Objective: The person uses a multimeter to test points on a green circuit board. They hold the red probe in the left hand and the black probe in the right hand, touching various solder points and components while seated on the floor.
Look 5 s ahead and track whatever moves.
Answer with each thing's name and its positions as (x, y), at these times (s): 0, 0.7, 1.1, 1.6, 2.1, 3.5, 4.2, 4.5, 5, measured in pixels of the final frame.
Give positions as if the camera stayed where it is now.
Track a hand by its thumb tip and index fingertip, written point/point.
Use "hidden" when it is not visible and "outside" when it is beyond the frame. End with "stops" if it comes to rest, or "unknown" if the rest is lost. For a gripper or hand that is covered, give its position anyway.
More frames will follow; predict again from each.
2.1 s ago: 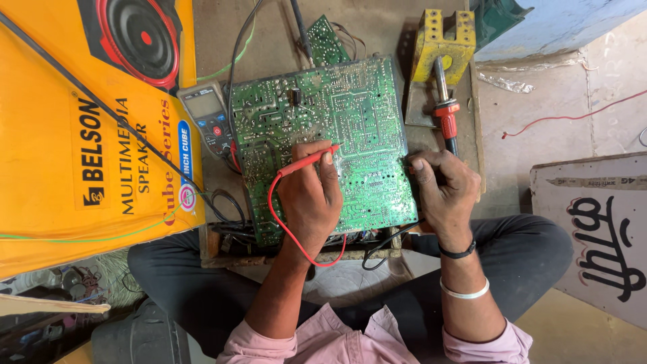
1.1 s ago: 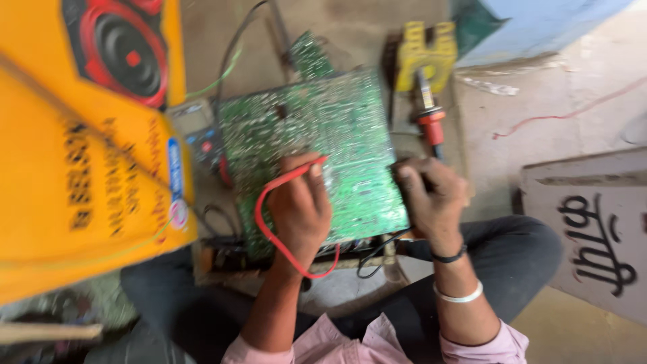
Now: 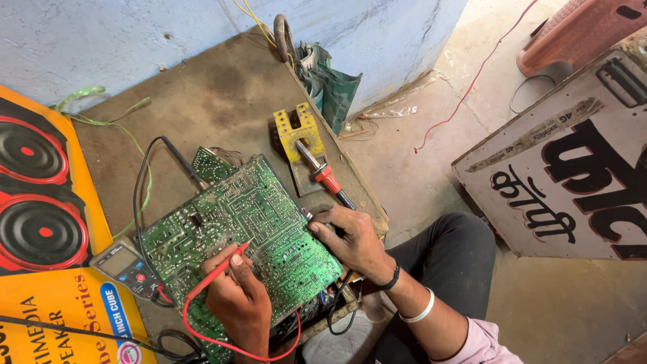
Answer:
red multimeter probe: (222, 266) (220, 268) (224, 271) (229, 267) (229, 268) (231, 266) (228, 251) (230, 260) (235, 268)
left hand: (237, 255)/(232, 249) (237, 254)/(232, 249) (241, 254)/(238, 248) (244, 257)/(239, 250) (243, 258)/(237, 251) (244, 255)/(240, 246) (242, 243)/(238, 236) (243, 251)/(237, 244) (250, 255)/(248, 249)
right hand: (312, 229)/(314, 223) (312, 228)/(315, 223) (318, 226)/(321, 222) (323, 224)/(325, 224) (321, 225)/(325, 223) (320, 225)/(322, 222) (311, 221)/(313, 218) (314, 223)/(317, 219) (326, 221)/(328, 221)

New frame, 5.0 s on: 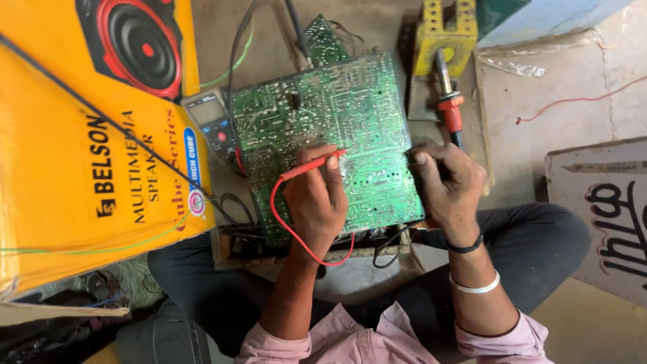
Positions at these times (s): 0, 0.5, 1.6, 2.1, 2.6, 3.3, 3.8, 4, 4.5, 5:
red multimeter probe: (312, 165) (312, 168) (308, 167) (289, 204) (221, 260) (239, 252) (267, 250) (284, 262) (307, 271) (347, 250)
left hand: (333, 158)/(331, 151) (332, 161)/(330, 154) (326, 164)/(322, 155) (309, 198)/(310, 185) (239, 248)/(236, 236) (254, 237)/(247, 224) (285, 237)/(278, 224) (301, 246)/(295, 236) (326, 254)/(319, 242) (366, 232)/(363, 219)

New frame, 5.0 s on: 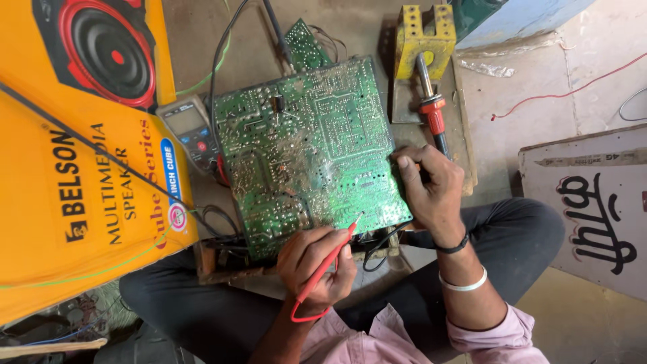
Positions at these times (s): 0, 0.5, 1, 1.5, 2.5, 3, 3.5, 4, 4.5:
red multimeter probe: (328, 262) (312, 261) (297, 289) (333, 326) (334, 324) (367, 306) (392, 274) (367, 278) (375, 271)
small orange component: hidden hidden (420, 253) (389, 320) (355, 313) (337, 309) (328, 300) (319, 291) (328, 286)
left hand: (347, 242)/(343, 229) (334, 240)/(332, 229) (318, 267)/(314, 257) outside/(344, 303) (343, 312)/(343, 290) (353, 313)/(346, 294) (221, 266)/(218, 247) (331, 301)/(306, 245) (338, 297)/(318, 247)
right hand: (402, 156)/(401, 156) (409, 166)/(411, 159) (420, 267)/(425, 246) (384, 319)/(388, 302) (348, 331)/(331, 286) (348, 309)/(336, 274) (396, 284)/(392, 259) (349, 294)/(353, 292) (352, 283)/(361, 278)

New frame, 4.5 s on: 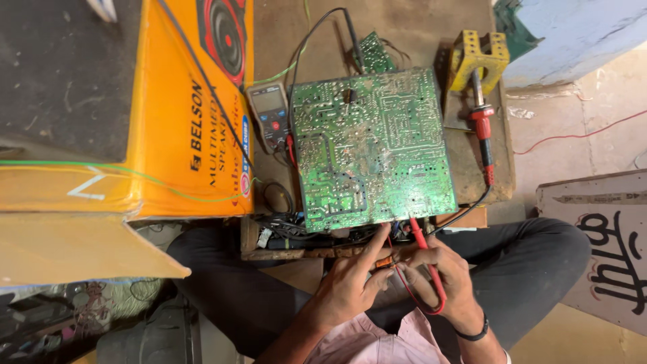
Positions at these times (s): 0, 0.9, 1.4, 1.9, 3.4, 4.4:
red multimeter probe: (427, 255) (425, 253) (429, 253) (445, 259) (434, 246) (444, 237)
small orange component: (383, 263) (386, 262) (386, 266) (394, 260) (394, 266) (340, 199)
left hand: (394, 272)/(384, 221) (394, 273)/(387, 255) (397, 274)/(390, 254) (402, 268)/(395, 250) (402, 273)/(394, 256) (338, 205)/(341, 182)
right hand: (402, 266)/(413, 260) (402, 268)/(411, 258) (404, 269)/(412, 257) (412, 265)/(427, 257) (412, 268)/(423, 256) (439, 260)/(434, 244)

